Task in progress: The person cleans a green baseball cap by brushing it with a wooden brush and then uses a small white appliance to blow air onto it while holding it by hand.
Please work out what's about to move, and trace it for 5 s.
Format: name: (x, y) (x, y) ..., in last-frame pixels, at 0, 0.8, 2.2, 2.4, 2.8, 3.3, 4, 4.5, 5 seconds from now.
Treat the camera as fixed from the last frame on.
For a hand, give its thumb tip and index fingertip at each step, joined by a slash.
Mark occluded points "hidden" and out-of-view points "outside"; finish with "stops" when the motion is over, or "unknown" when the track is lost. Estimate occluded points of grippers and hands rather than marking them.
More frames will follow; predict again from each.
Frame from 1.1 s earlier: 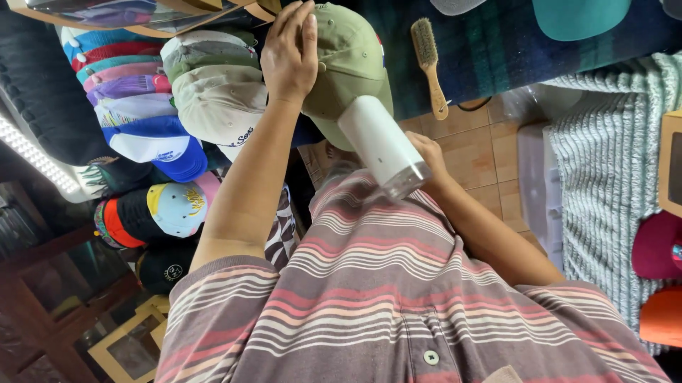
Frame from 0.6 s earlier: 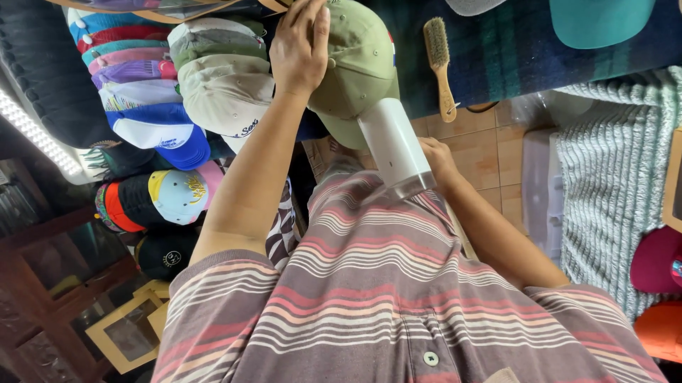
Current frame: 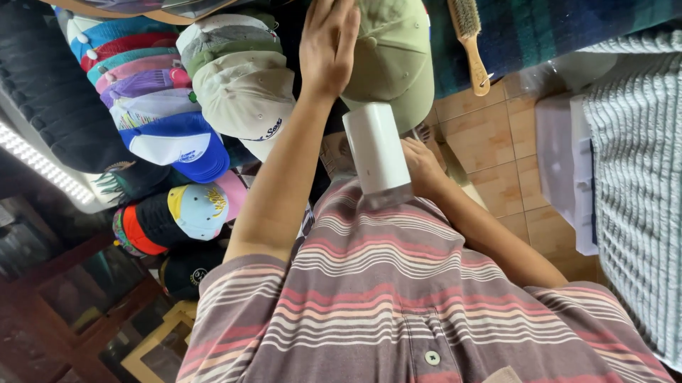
white handheld steamer: (377, 153) (298, 101) (250, 58) (292, 27) outside outside (304, 87) (385, 113) (343, 123)
left hand: (347, 20)/outside (310, 139)/(311, 121) (286, 90)/(282, 93) (329, 68)/(317, 61) (371, 10)/outside (380, 30)/(330, 11) (326, 129)/(303, 100) (366, 148)/(342, 86) (343, 164)/(332, 160)
right hand: (390, 166)/(402, 165) (315, 164)/(294, 134) (379, 47)/outside (380, 47)/outside (380, 51)/outside (379, 53)/outside (416, 60)/(434, 23) (424, 104)/(430, 84) (435, 99)/(434, 81)

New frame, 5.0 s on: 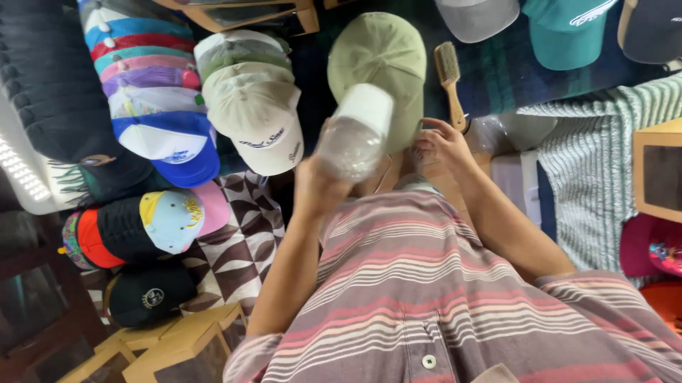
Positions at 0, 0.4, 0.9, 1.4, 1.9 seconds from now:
white handheld steamer: (356, 132) (400, 148) (534, 69) (490, 83) (440, 91)
wooden brush: (451, 85) (451, 85) (451, 85) (443, 83) (425, 88)
left hand: (351, 170)/(341, 165) (407, 191)/(387, 189) (510, 118)/(508, 57) (456, 118)/(450, 100) (450, 135)/(433, 121)
right hand: (426, 131)/(425, 116) (440, 147)/(429, 145) (494, 136)/(480, 112) (513, 117)/(514, 94) (467, 107)/(462, 87)

